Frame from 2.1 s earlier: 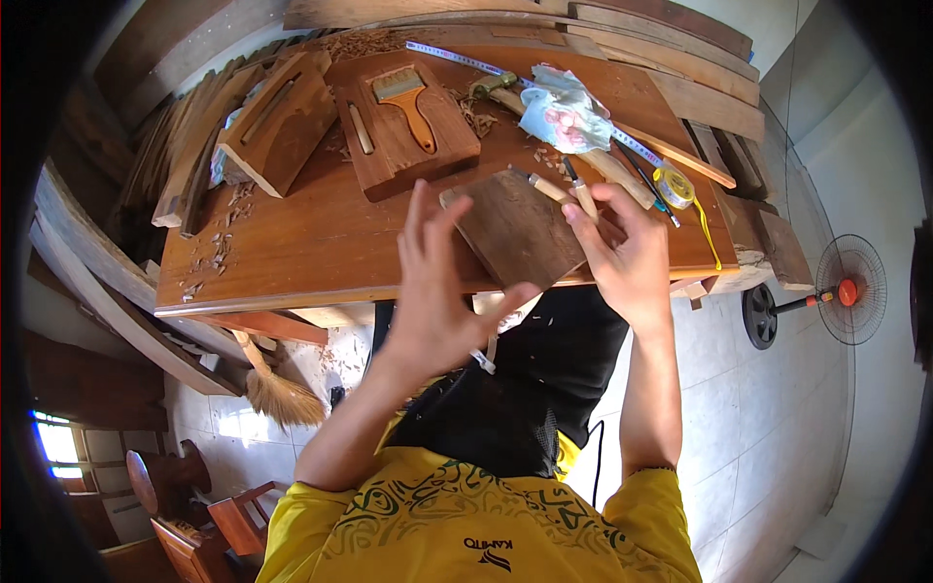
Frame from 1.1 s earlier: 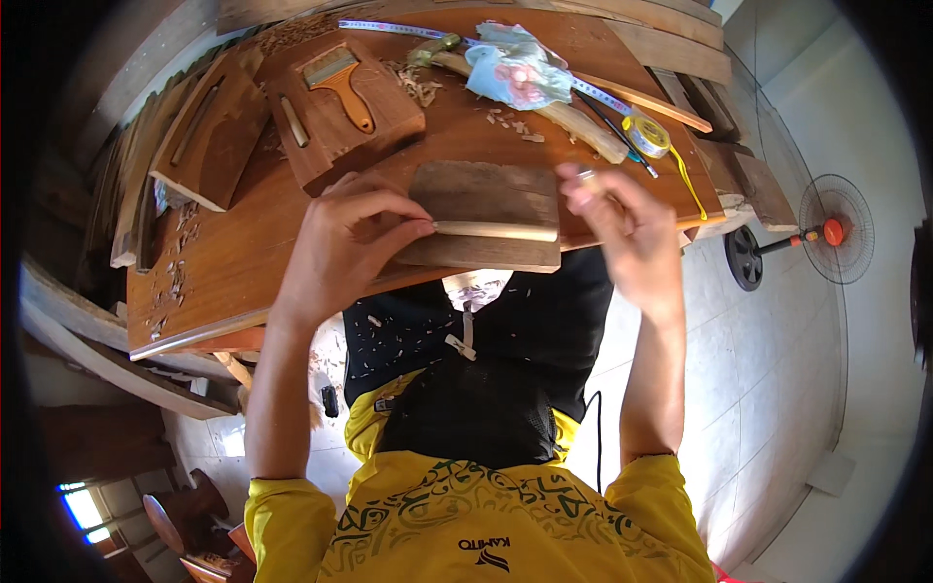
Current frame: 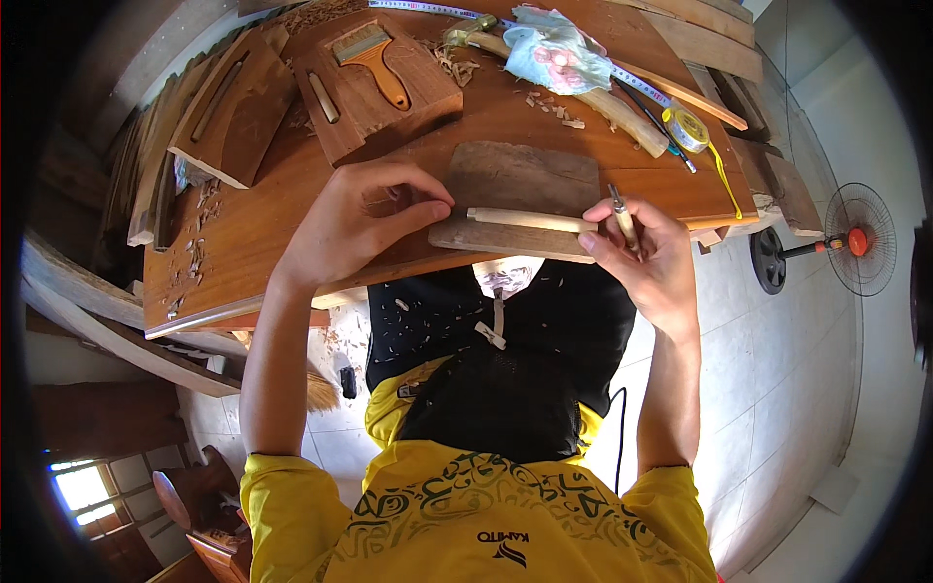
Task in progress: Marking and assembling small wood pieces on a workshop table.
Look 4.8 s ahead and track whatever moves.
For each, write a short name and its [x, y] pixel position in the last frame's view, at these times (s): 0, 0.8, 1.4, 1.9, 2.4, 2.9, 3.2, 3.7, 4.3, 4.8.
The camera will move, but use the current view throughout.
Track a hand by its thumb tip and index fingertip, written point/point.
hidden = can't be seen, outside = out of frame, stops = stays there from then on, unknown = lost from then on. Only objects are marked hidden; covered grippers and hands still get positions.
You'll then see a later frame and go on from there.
carving chisel with pale wooden handle: [525, 219] [516, 219] [520, 219] [520, 217] [520, 214] [521, 215] [520, 215] [522, 214] [535, 238] [541, 270]
carving chisel with pale wooden handle: [622, 219] [625, 226] [630, 228] [629, 222] [628, 217] [629, 222] [627, 219] [629, 218] [642, 224] [650, 244]
left hand: [441, 209]/[445, 200] [422, 212]/[429, 203] [423, 214]/[431, 200] [421, 215]/[424, 202] [419, 213]/[423, 201] [422, 214]/[425, 202] [421, 213]/[426, 200] [425, 209]/[431, 198] [433, 195]/[439, 205] [423, 198]/[436, 195]
right hand: [579, 240]/[586, 221] [584, 237]/[585, 220] [587, 242]/[593, 221] [598, 231]/[596, 216] [601, 227]/[593, 212] [594, 229]/[592, 214] [592, 229]/[592, 216] [594, 228]/[595, 215] [607, 241]/[613, 227] [613, 272]/[616, 250]

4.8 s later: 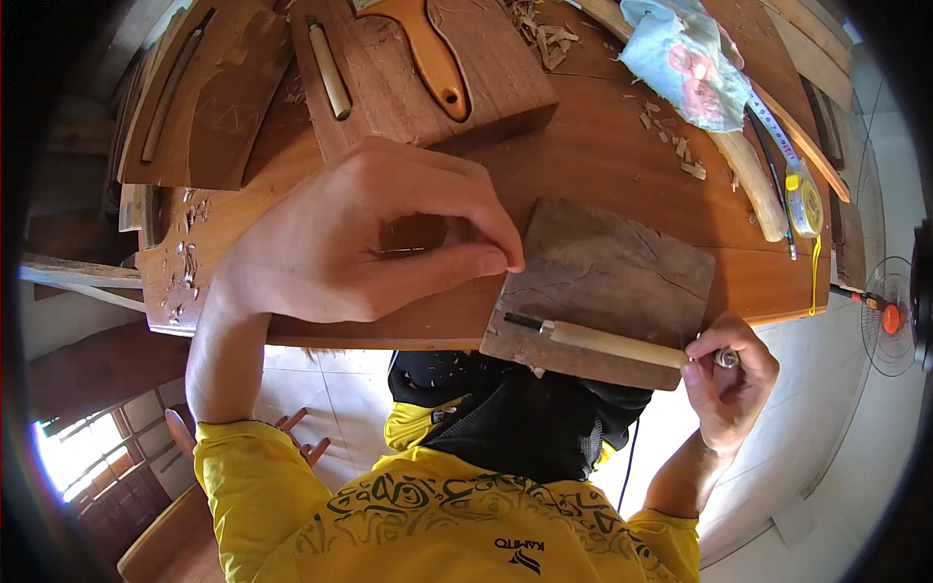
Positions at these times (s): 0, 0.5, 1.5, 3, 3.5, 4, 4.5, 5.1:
carving chisel with pale wooden handle: [602, 341] [604, 353] [661, 358] [581, 327] [623, 299] [635, 254] [637, 247] [637, 242]
carving chisel with pale wooden handle: [726, 359] [727, 366] [717, 361] [692, 349] [727, 330] [733, 300] [723, 296] [721, 301]
long light wooden plank: [142, 143] [142, 143] [142, 143] [142, 143] [142, 143] [142, 143] [170, 105] [147, 111]
left hand: [479, 271]/[498, 272] [511, 260]/[536, 252] [635, 347]/[634, 331] unknown
right hand: [677, 368]/[690, 354] [680, 373]/[692, 358] [669, 370]/[685, 353] [649, 356]/[665, 341] [684, 330]/[700, 324] [704, 296]/[715, 298] [684, 294]/[706, 289] [683, 295]/[703, 288]

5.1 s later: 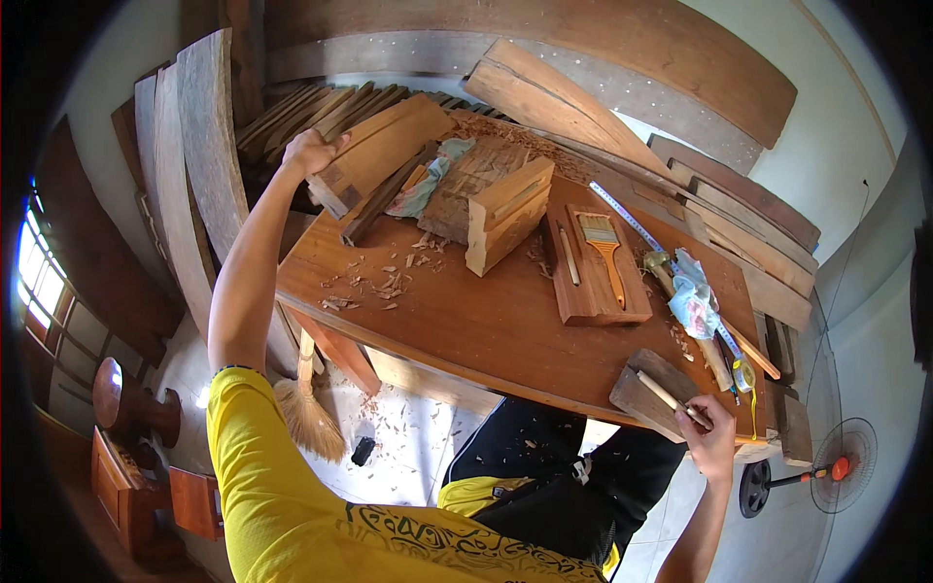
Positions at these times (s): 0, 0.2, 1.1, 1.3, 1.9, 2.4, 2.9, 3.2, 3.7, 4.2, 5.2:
small dark wooden board: [655, 392] [655, 392] [655, 392] [655, 392] [655, 392] [655, 392] [655, 392] [655, 392] [727, 287] [729, 288] hidden
carving chisel with pale wooden handle: [657, 389] [654, 389] [659, 374] [718, 353] [703, 278] [709, 287] [715, 298] [715, 298] [715, 298] [715, 298] hidden
carving chisel with pale wooden handle: [698, 417] [696, 417] [693, 405] [735, 376] [718, 281] [704, 281] [735, 278] [665, 371] [748, 295] [742, 286] [781, 428]
long light wooden plank: [379, 152] [371, 139] [536, 175] [587, 282] [549, 376] [478, 364] [467, 354] [472, 350] [549, 368] [632, 402] [765, 348]
light blue and pink rag: [692, 296] [692, 296] [692, 296] [692, 296] [692, 296] [685, 295] [714, 275] stops
left hand: [348, 137]/[319, 157] [338, 128]/[311, 150] [276, 143]/[226, 138] [303, 272]/[227, 245] [327, 440]/[249, 390] [290, 403]/[233, 371] [285, 387]/[235, 354] [289, 387]/[235, 354] [374, 410]/[313, 354] [502, 356]/[480, 308] [647, 451]/[634, 441]
right hand: [678, 417]/[688, 413] [675, 416]/[685, 414] [684, 402]/[694, 398] [726, 369]/[735, 366] [711, 288]/[718, 284] [697, 287]/[698, 271] [723, 270]/[731, 269] [648, 418]/[661, 335] [718, 319]/[742, 281] [720, 291]/[742, 277] [752, 427]/[767, 390]

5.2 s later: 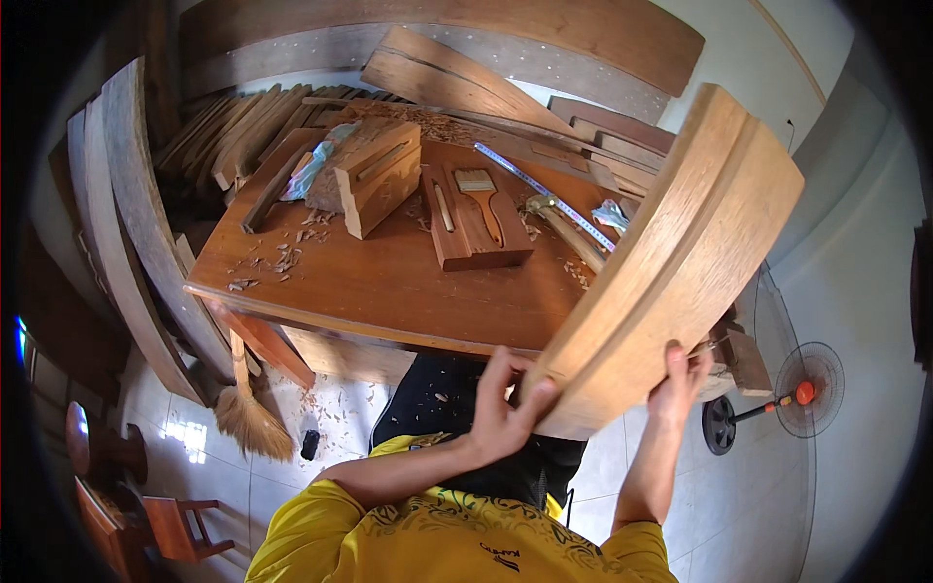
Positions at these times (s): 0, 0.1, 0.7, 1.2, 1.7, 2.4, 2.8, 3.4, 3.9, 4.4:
carving chisel with pale wooden handle: [706, 345] [723, 329] [672, 301] [567, 254] [553, 267] [524, 331] [501, 327] [511, 331] [516, 331] [481, 329]
long light wooden plank: [674, 270] [672, 260] [571, 307] [514, 317] [493, 321] [494, 316] [507, 309] stops
left hand: [550, 384]/[534, 375] [555, 389]/[546, 381] [461, 241]/[457, 239] [411, 342]/[415, 232] [402, 327]/[386, 248] [406, 312]/[394, 241] [478, 336]/[487, 317] [481, 336]/[487, 319] [479, 334]/[483, 318] [406, 335]/[400, 282]
right hand: [666, 345]/[684, 311] [691, 329]/[699, 292] [637, 335]/[637, 286] [549, 301]/[539, 269] [534, 298]/[542, 278] [520, 340]/[523, 320] [517, 342]/[519, 324] [543, 342]/[546, 331] [552, 346]/[558, 333] [528, 342]/[534, 331]

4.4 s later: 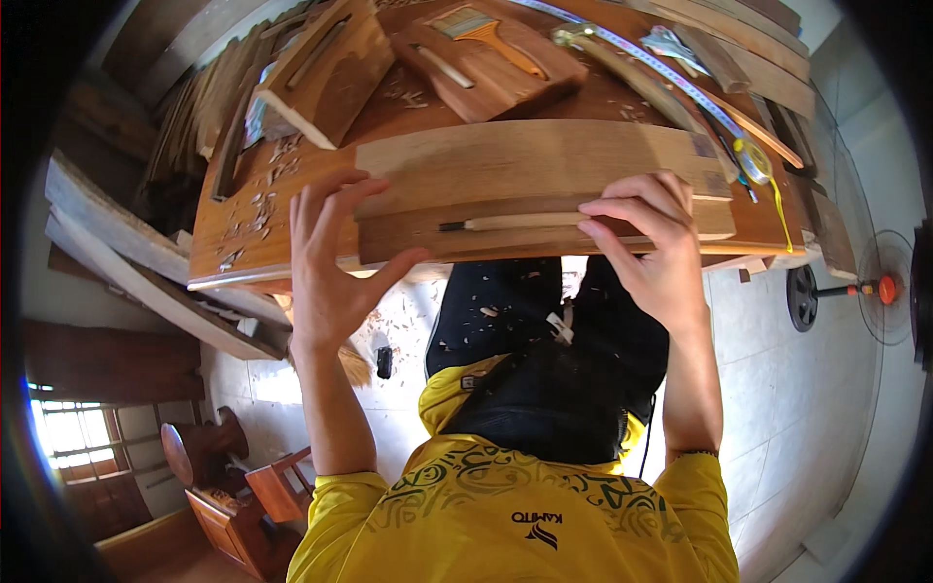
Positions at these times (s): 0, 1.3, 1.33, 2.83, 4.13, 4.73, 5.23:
carving chisel with pale wooden handle: [518, 222] [561, 223] [563, 223] [515, 223] [511, 221] [499, 218] [498, 217]
left hand: [417, 253]/[384, 191] [410, 274]/[389, 231] [409, 274]/[390, 236] [517, 219]/[517, 200] [474, 226]/[480, 211] [469, 224]/[476, 211] [469, 220]/[473, 207]
right hand: [588, 228]/[593, 214] [626, 232]/[627, 211] [629, 231]/[630, 211] [585, 229]/[590, 213] [578, 226]/[584, 207] [707, 238]/[712, 222] [683, 243]/[689, 229]

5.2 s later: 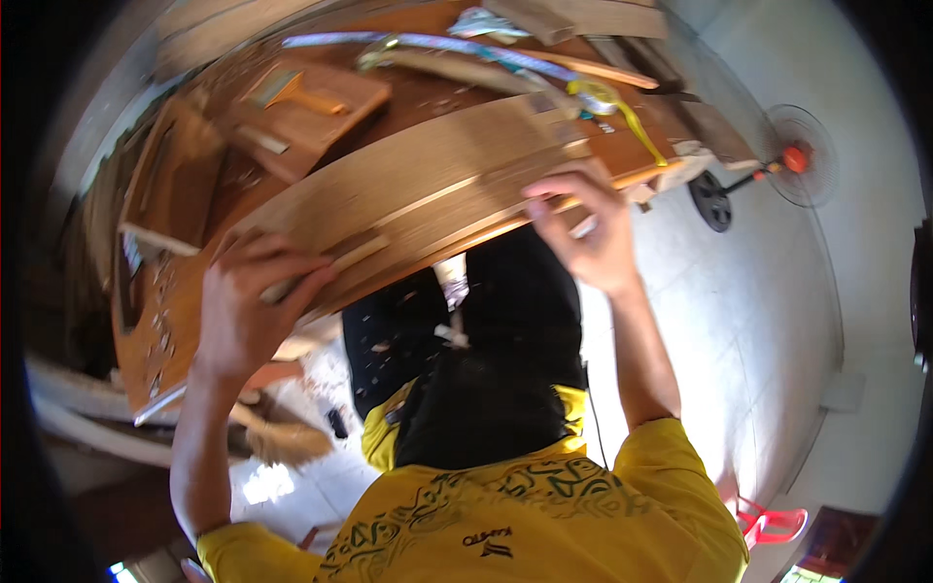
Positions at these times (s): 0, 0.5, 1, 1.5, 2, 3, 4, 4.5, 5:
carving chisel with pale wooden handle: [343, 262] [338, 261] [337, 262] [343, 263] [359, 277] [387, 285] [348, 334] [343, 322] [359, 307]
thick wood block with a long slot: [173, 175] [173, 175] [173, 175] [173, 175] [173, 175] [178, 213] [160, 226] stops
black pencil: hidden [577, 107] [577, 107] [577, 107] [577, 107] [577, 107] [577, 107] [561, 107] [535, 52]
left hand: [319, 276]/[317, 263] [312, 283]/[313, 264] [314, 279]/[317, 262] [320, 283]/[320, 265] [337, 304]/[333, 289] [365, 350]/[370, 298] [320, 351]/[319, 331] [320, 345]/[319, 318] [335, 334]/[329, 308]
right hand: [534, 209]/[534, 193] [557, 214]/[542, 185] [555, 231]/[530, 192] [560, 56]/[568, 55] [478, 18]/[470, 13] [197, 143]/[176, 154] [566, 88]/[565, 89] [552, 99]/[558, 97] [537, 67]/[538, 60]

